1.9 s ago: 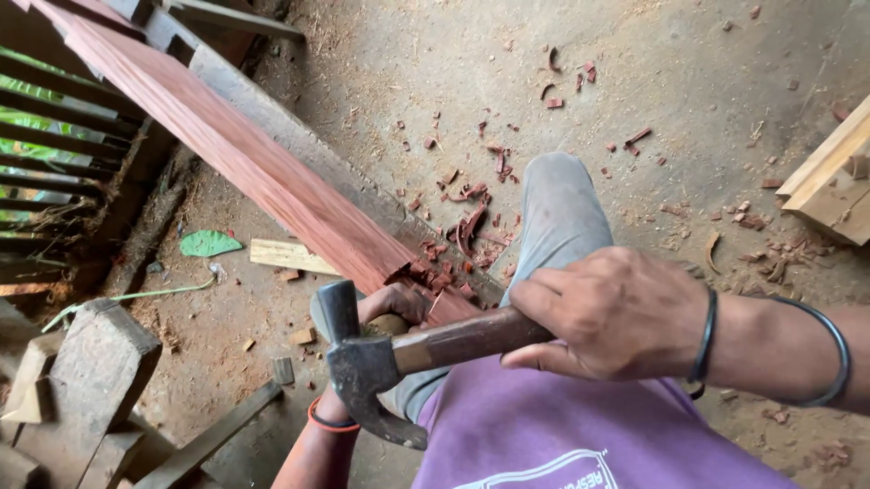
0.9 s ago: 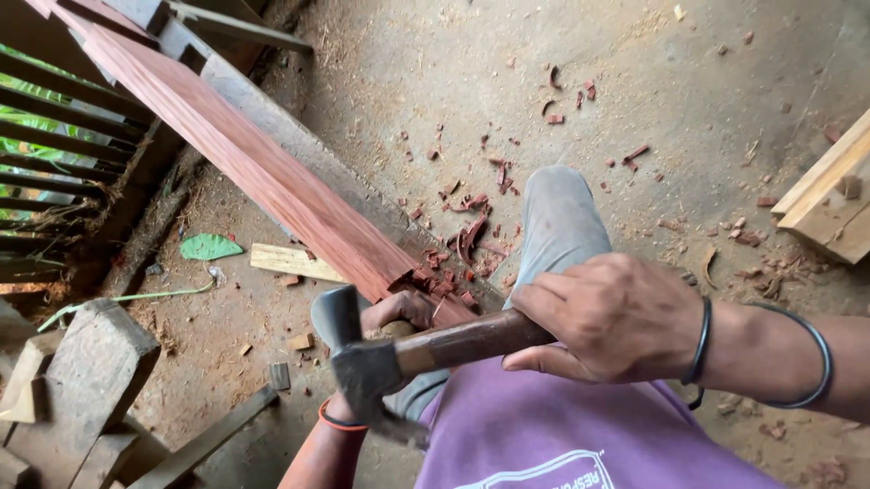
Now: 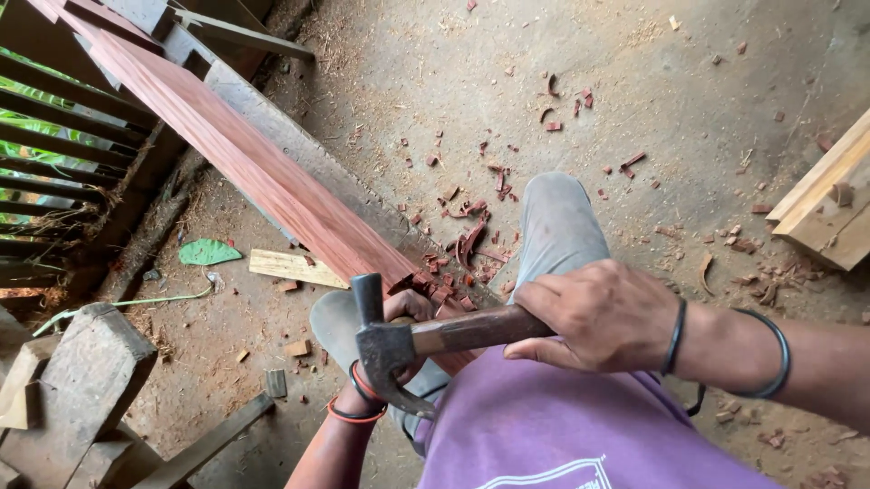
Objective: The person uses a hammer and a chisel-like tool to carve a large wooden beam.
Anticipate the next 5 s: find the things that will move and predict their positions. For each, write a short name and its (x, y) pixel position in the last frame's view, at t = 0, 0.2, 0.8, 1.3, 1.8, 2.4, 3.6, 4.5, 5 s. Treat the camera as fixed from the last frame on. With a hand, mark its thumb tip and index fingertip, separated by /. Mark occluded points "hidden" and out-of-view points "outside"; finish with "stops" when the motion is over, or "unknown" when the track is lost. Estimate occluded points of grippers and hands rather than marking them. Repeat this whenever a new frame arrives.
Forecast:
claw hammer with wooden handle: (442, 336) (422, 419) (450, 342) (447, 311) (463, 301) (421, 371) (431, 353) (422, 353) (417, 396)
chisel with frayed wooden handle: (402, 321) (393, 340) (405, 323) (356, 325) (347, 372) (380, 352) (382, 340) stops
left hand: (430, 326)/(414, 327) (437, 326)/(421, 322) (434, 325)/(423, 320) (434, 306)/(421, 301) (407, 342)/(403, 321) (425, 342)/(409, 340) (423, 336)/(408, 334) (419, 332)/(405, 327) (417, 323)/(410, 318)
right hand: (516, 356)/(542, 307) (515, 407)/(519, 332) (521, 362)/(548, 316) (518, 341)/(540, 294) (535, 330)/(559, 283) (536, 381)/(561, 318) (520, 388)/(553, 331) (503, 387)/(522, 331) (520, 404)/(525, 327)

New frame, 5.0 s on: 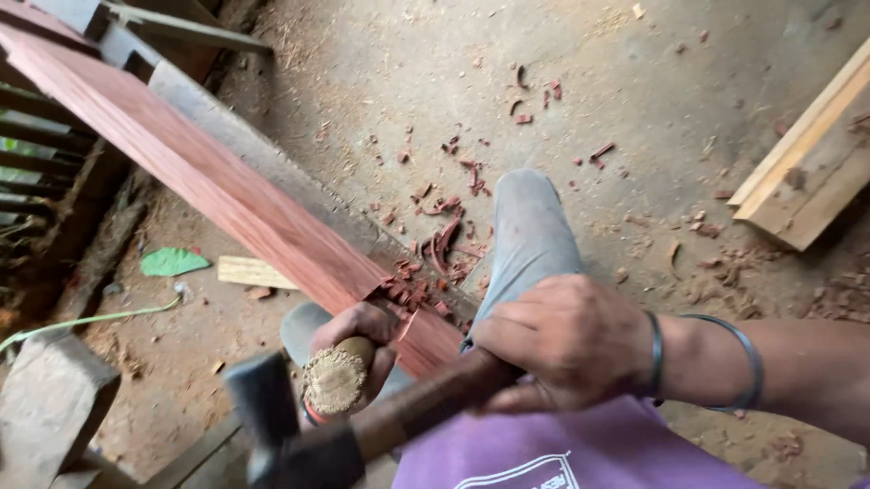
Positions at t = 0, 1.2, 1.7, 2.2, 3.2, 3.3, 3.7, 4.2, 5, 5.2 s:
claw hammer with wooden handle: (381, 428) (366, 383) (385, 374) (523, 255) (556, 250) (557, 250) (564, 249) (557, 246) (557, 218) (558, 233)
chisel with frayed wooden handle: (347, 364) (342, 339) (354, 335) (375, 283) (368, 409) (366, 414) (368, 406) (364, 406) (289, 408) (313, 406)
left hand: (388, 342)/(380, 338) (383, 372)/(371, 363) (397, 323)/(386, 317) (419, 271)/(404, 282) (374, 415)/(370, 393) (372, 416)/(366, 397) (371, 414)/(367, 394) (371, 414)/(361, 396) (359, 368)/(334, 374) (375, 367)/(355, 377)
right hand: (484, 426)/(487, 346) (461, 382)/(482, 320) (460, 383)/(467, 320) (552, 308)/(566, 282) (570, 284)/(590, 284) (570, 285)/(591, 285) (571, 283)/(597, 288) (566, 287)/(593, 288) (581, 270)/(594, 250) (589, 285)/(602, 235)

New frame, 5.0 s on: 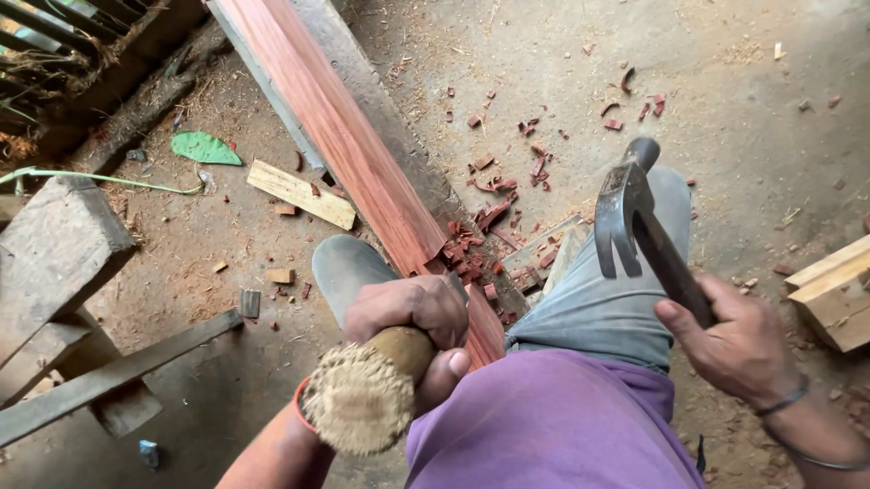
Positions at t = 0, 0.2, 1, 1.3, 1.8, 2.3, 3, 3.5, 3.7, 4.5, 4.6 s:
claw hammer with wooden handle: (652, 244) (666, 265) (494, 426) (470, 399) (473, 394) (466, 400) (499, 415) (495, 379) (495, 447) (497, 367) (488, 368)
chisel with frayed wooden handle: (386, 367) (395, 365) (424, 347) (420, 344) (418, 343) (425, 335) (436, 352) (437, 337) (432, 343) (436, 329) (433, 328)
left hand: (469, 351)/(438, 346) (468, 348)/(442, 349) (484, 344)/(462, 339) (477, 337)/(454, 339) (472, 338)/(452, 337) (479, 327)/(461, 324) (491, 342)/(472, 339) (483, 334)/(466, 332) (485, 331)/(467, 327) (477, 327)/(461, 323) (475, 331)/(458, 327)
right hand: (663, 306)/(675, 289) (690, 332)/(709, 282) (671, 451)/(669, 331) (631, 438)/(638, 359) (619, 424)/(651, 346) (626, 437)/(648, 356) (633, 460)/(652, 374) (613, 414)/(640, 351) (619, 460)/(626, 373) (588, 406)/(625, 346) (586, 396)/(628, 344)

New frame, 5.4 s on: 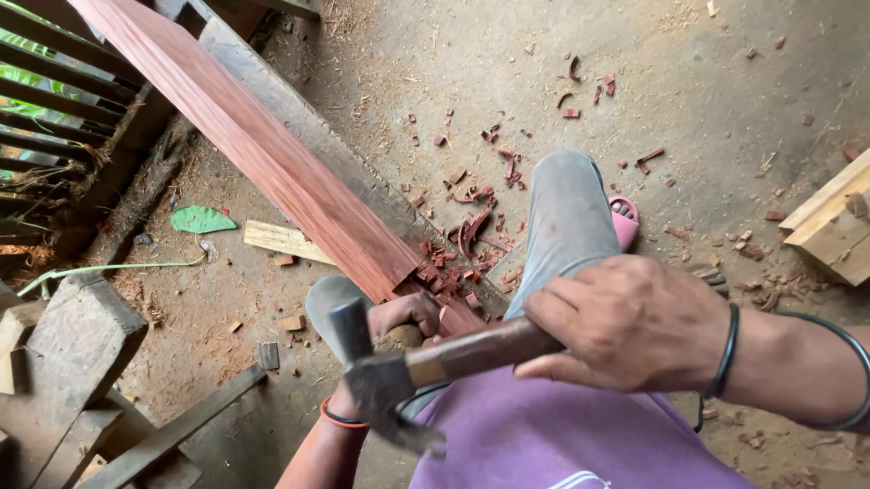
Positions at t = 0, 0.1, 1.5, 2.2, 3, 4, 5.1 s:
claw hammer with wooden handle: (438, 363) (424, 414) (439, 376) (555, 261) (444, 367) (435, 430) (428, 352)
chisel with frayed wooden handle: (402, 340) (394, 345) (396, 332) (382, 343) (382, 350) (378, 355) (383, 331)
left hand: (440, 335)/(425, 330) (443, 328)/(424, 323) (438, 321)/(422, 316) (441, 317)/(425, 322) (428, 336)/(415, 337) (428, 329)/(413, 331) (425, 326)/(409, 323)
right hand: (534, 372)/(557, 313) (531, 397)/(554, 327) (528, 367)/(555, 316) (595, 308)/(611, 278) (555, 381)/(587, 311) (540, 422)/(559, 333) (513, 370)/(540, 314)

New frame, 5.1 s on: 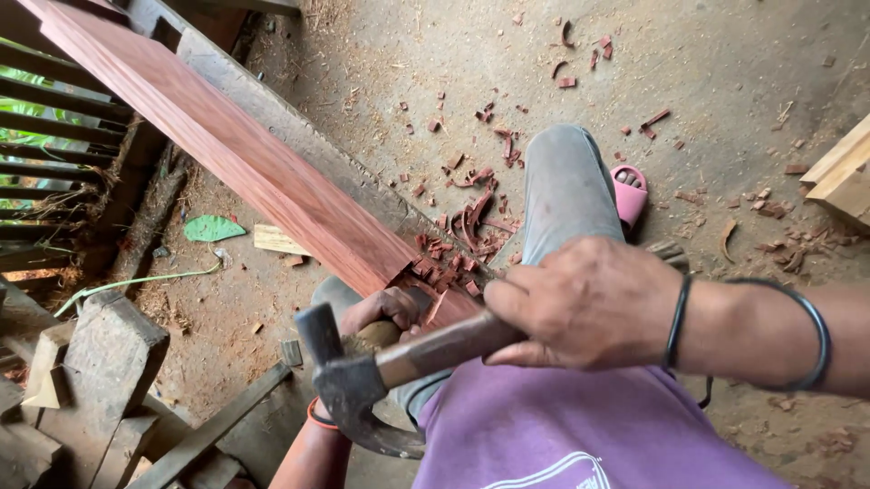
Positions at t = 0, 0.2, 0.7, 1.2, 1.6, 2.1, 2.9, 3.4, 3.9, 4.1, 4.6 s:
claw hammer with wooden handle: (411, 360) (377, 414) (366, 444) (384, 465) (382, 403) (389, 383) (390, 423) (401, 369) (399, 355) (412, 336) (459, 281)
chisel with frayed wooden handle: (377, 337) (369, 350) (367, 353) (373, 347) (381, 333) (348, 344) (366, 330) (366, 324) (370, 314) (378, 309) (344, 363)
left hand: (419, 328)/(402, 326) (418, 326)/(400, 326) (416, 330)/(402, 328) (419, 326)/(403, 324) (429, 319)/(411, 315) (400, 324)/(381, 324) (411, 313)/(396, 311) (411, 308)/(395, 306) (415, 306)/(399, 301) (420, 301)/(404, 297) (407, 334)/(413, 317)
right hand: (498, 372)/(523, 311) (496, 396)/(528, 325) (490, 413)/(529, 335) (492, 427)/(505, 344) (488, 400)/(520, 321) (492, 396)/(515, 307) (493, 416)/(511, 334) (488, 394)/(516, 327) (480, 368)/(518, 312) (484, 361)/(510, 307) (535, 323)/(570, 266)

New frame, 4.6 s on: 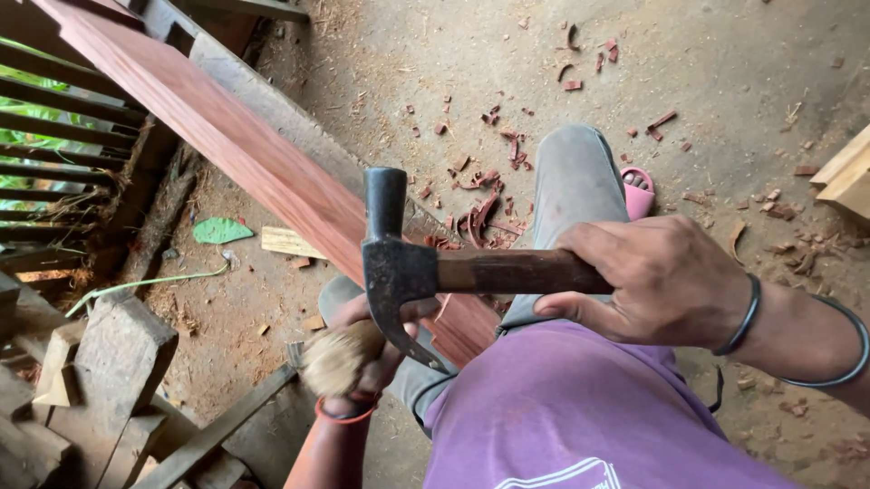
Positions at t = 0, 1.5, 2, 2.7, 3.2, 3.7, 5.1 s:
claw hammer with wooden handle: (469, 272) (371, 422) (384, 383) (396, 341) (379, 391) (370, 439) (410, 447)
chisel with frayed wooden handle: (351, 350) (351, 348) (346, 342) (361, 318) (349, 346) (332, 361) (361, 362)
left hand: (415, 325)/(421, 309) (411, 324)/(394, 333) (405, 325)/(386, 331) (408, 336)/(395, 322) (410, 331)/(391, 333) (398, 337)/(379, 340) (423, 338)/(402, 340)
right hand: (544, 314)/(579, 261) (510, 430)/(546, 333) (504, 394)/(555, 315) (485, 378)/(512, 309) (502, 415)/(522, 317) (517, 465)/(518, 325) (532, 470)/(532, 358)

